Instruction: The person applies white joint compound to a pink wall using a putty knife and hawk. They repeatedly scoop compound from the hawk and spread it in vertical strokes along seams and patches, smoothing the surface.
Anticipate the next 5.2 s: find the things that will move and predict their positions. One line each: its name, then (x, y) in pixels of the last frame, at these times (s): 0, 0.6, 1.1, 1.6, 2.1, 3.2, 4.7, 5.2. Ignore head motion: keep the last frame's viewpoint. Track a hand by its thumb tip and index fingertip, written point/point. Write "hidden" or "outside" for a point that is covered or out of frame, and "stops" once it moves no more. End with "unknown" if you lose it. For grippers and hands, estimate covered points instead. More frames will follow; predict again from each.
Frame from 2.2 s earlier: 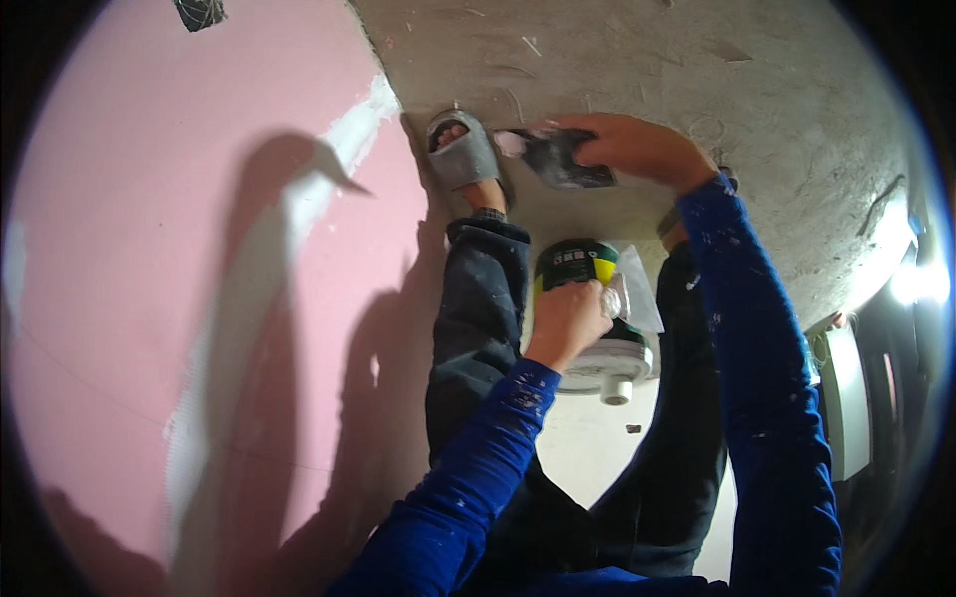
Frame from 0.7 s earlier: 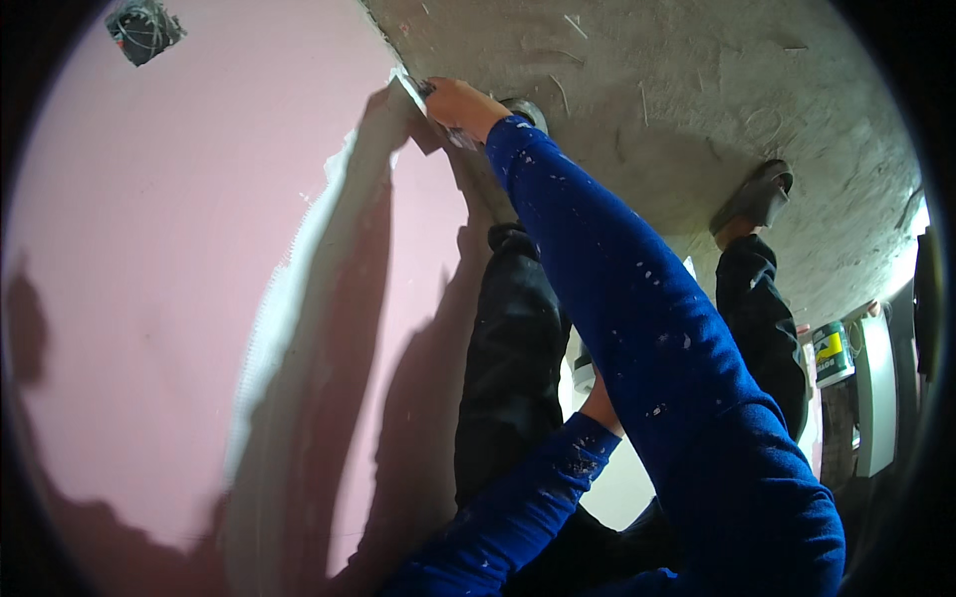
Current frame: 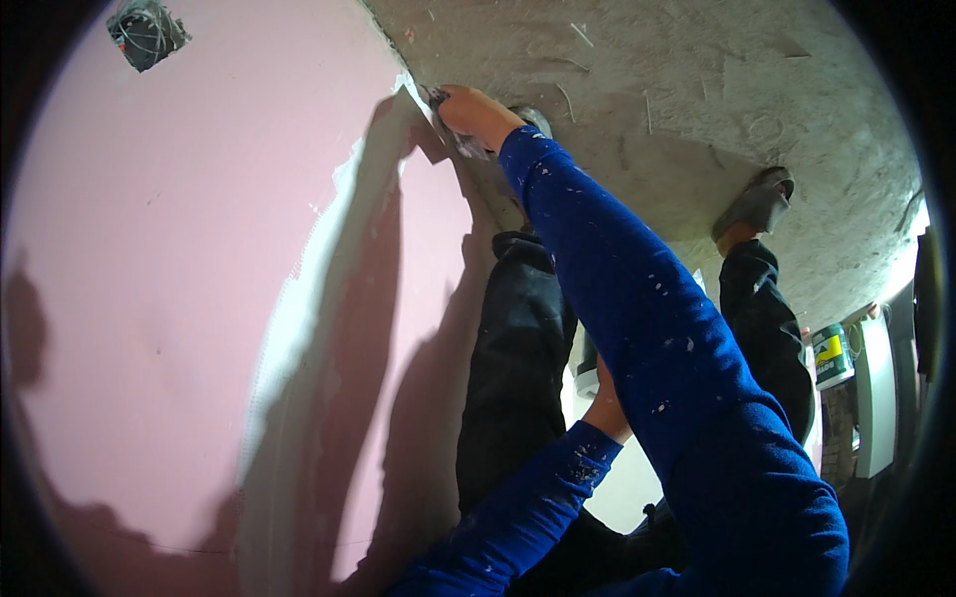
dark rectangular metal scraper: (442, 119) (420, 110) (433, 109) (422, 115) (425, 105) (425, 144) (443, 117) (451, 129)
right hand: (447, 117)/(438, 106) (426, 122)/(416, 103) (440, 116)/(430, 100) (436, 123)/(412, 101) (435, 111)/(416, 92) (441, 156)/(431, 145) (446, 113)/(436, 99) (449, 126)/(443, 119)

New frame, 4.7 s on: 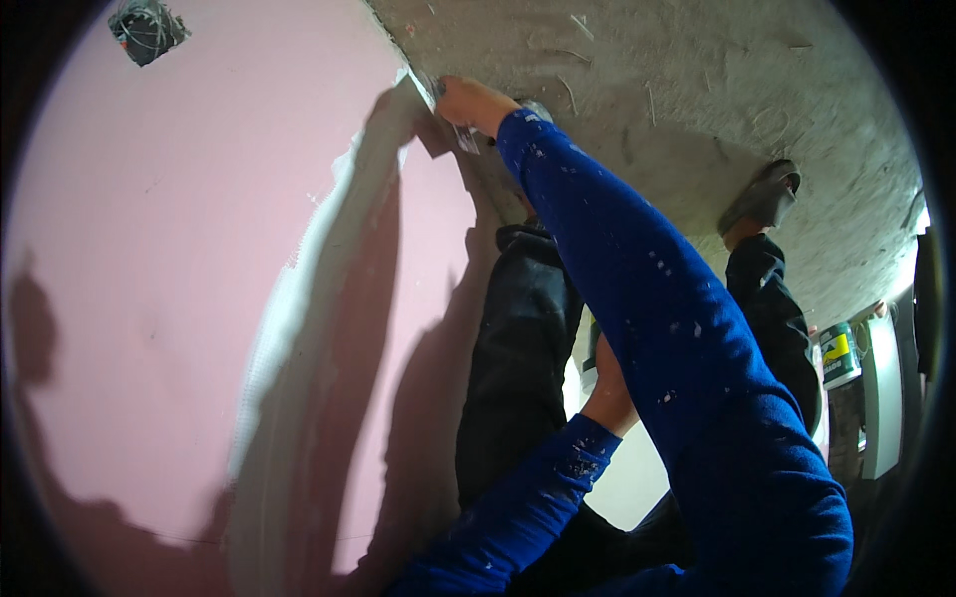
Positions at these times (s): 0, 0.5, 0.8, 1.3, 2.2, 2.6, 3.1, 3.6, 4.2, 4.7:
dark rectangular metal scraper: (445, 113) (453, 124) (440, 110) (445, 117) (428, 124) (373, 211) (367, 197) (401, 172) (387, 230) (424, 221)
wide putty knife with handle: hidden hidden hidden hidden hidden (705, 310) (707, 297) (660, 314) (581, 411) (590, 401)
left hand: (629, 331)/(665, 314) (618, 316)/(667, 302) (622, 334)/(661, 316) (641, 338)/(663, 313) (669, 342)/(674, 305) (676, 365)/(675, 328) (687, 350)/(680, 319) (644, 388)/(631, 363) (592, 431)/(565, 408) (600, 420)/(574, 389)
right hand: (448, 109)/(438, 95) (451, 122)/(445, 114) (433, 103)/(431, 94) (437, 112)/(439, 104) (436, 128)/(425, 112) (397, 244)/(367, 204) (405, 224)/(347, 185) (426, 208)/(400, 161) (445, 250)/(384, 210) (463, 239)/(413, 203)

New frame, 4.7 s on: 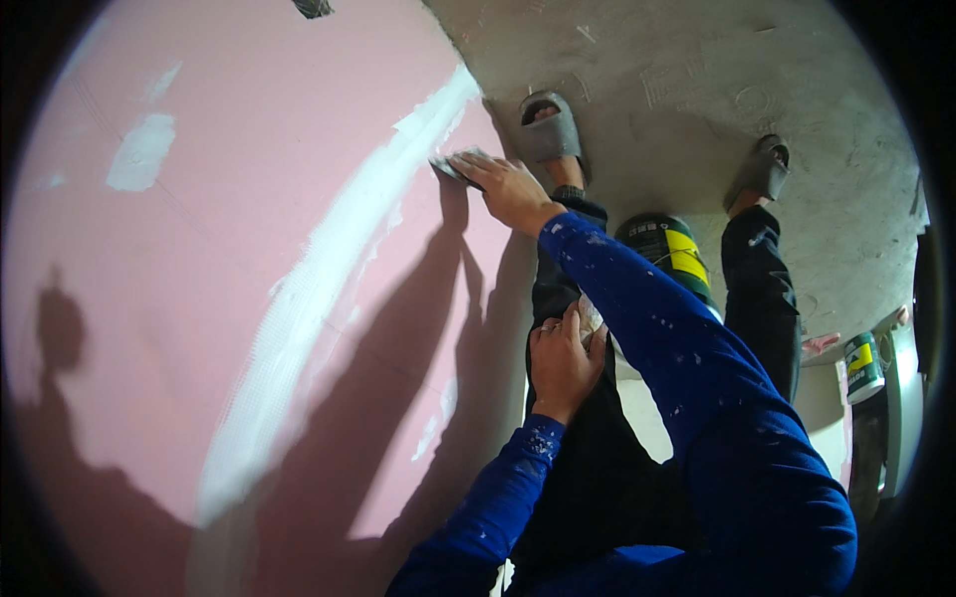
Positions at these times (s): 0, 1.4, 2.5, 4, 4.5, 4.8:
dark rectangular metal scraper: (463, 169) (476, 150) hidden hidden hidden hidden
wide putty knife with handle: (590, 313) (619, 255) (745, 343) hidden hidden hidden
left hand: (599, 331)/(576, 303) (603, 333)/(588, 308) (699, 409)/(678, 361) unknown

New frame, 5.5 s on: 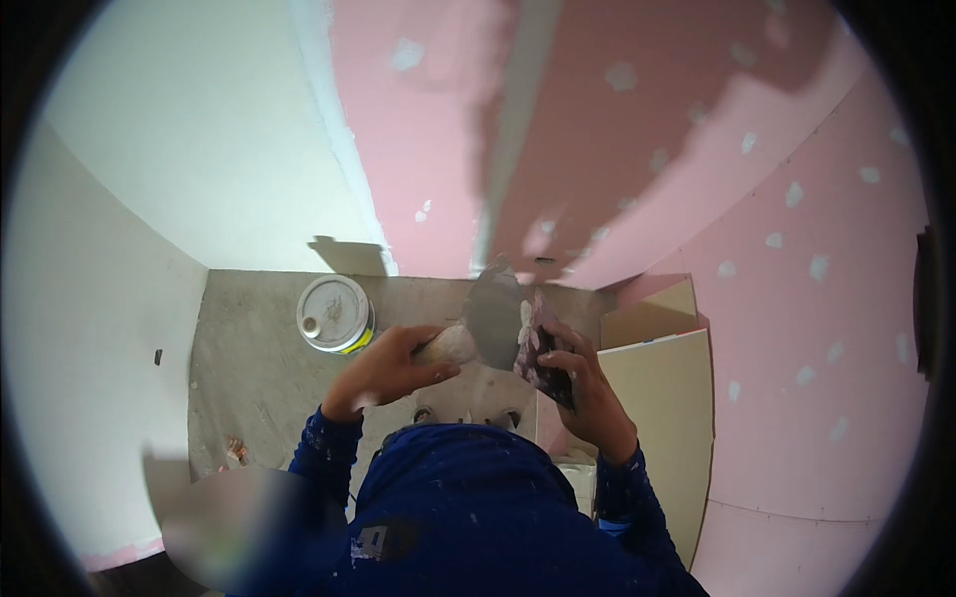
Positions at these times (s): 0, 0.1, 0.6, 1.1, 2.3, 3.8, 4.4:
dark rectangular metal scraper: (547, 358) (550, 362) (496, 299) (530, 260) (673, 78) hidden hidden
wide putty knife with handle: (485, 327) (480, 332) (386, 336) (417, 306) hidden hidden hidden
left hand: (461, 372)/(456, 340) (449, 382)/(446, 350) (362, 392)/(360, 364) (398, 364)/(391, 336) (434, 316)/(428, 325) (403, 288)/(397, 301) (365, 284)/(360, 308)
right hand: (554, 385)/(546, 358) (549, 383)/(544, 351) (524, 335)/(486, 316) (537, 301)/(511, 308) (689, 74)/(672, 59) unknown

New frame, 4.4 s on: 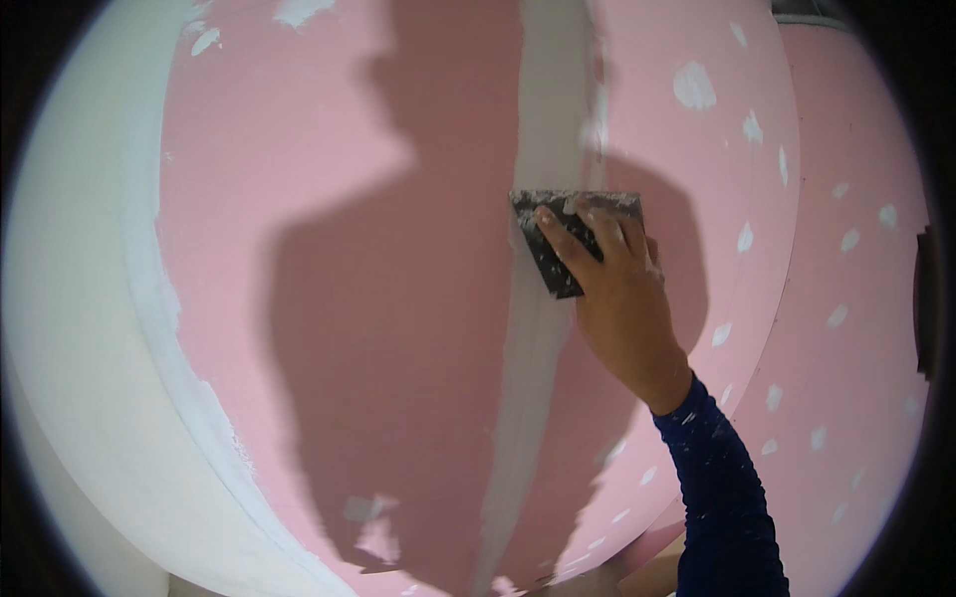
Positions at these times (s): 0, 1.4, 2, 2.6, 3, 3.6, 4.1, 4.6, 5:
dark rectangular metal scraper: (572, 236) (513, 0) (510, 201) outside outside outside outside (512, 130) (508, 242)
left hand: outside outside outside (367, 590)/outside (373, 592)/outside (372, 589)/outside outside outside outside
right hand: (587, 271)/(543, 213) (544, 10)/outside (517, 227)/(483, 184) outside outside outside outside (536, 160)/(495, 116) (518, 274)/(491, 227)

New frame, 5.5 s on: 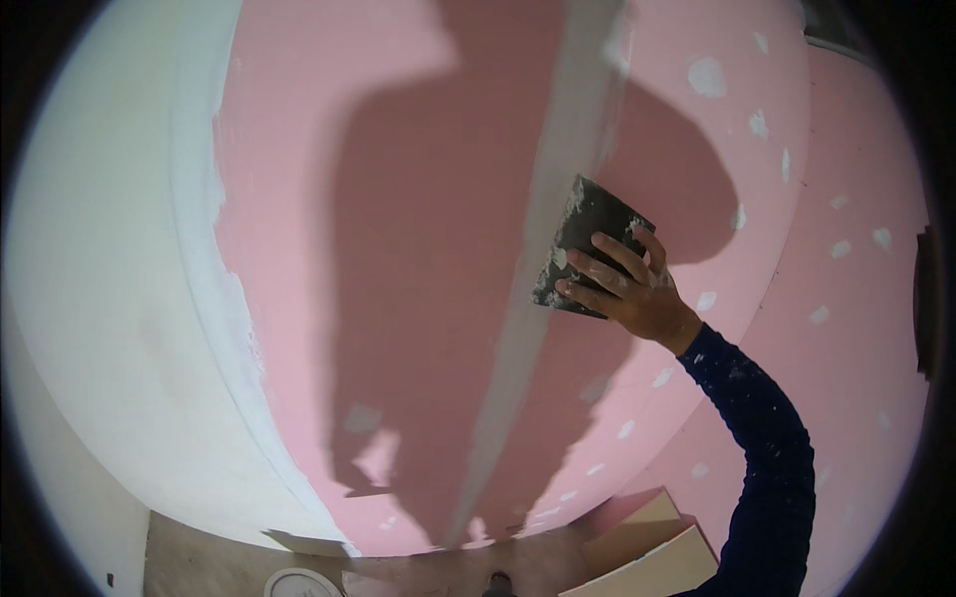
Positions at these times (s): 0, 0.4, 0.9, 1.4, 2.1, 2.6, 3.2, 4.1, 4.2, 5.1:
dark rectangular metal scraper: (592, 248) (561, 234) (556, 167) (512, 310) (551, 329) (445, 315) (505, 227) (490, 411) (502, 431) (438, 411)
wide putty knife with handle: hidden hidden (357, 573) (358, 588) (361, 585) outside outside outside outside outside
left hand: outside outside (351, 591)/(346, 594) outside outside outside outside outside outside unknown
right hand: (580, 291)/(550, 286) (563, 274)/(528, 264) (567, 211)/(535, 157) (511, 337)/(483, 302) (538, 356)/(546, 322) (417, 348)/(469, 314) (531, 266)/(503, 215) (494, 430)/(468, 412) (500, 440)/(479, 416) (443, 430)/(455, 399)

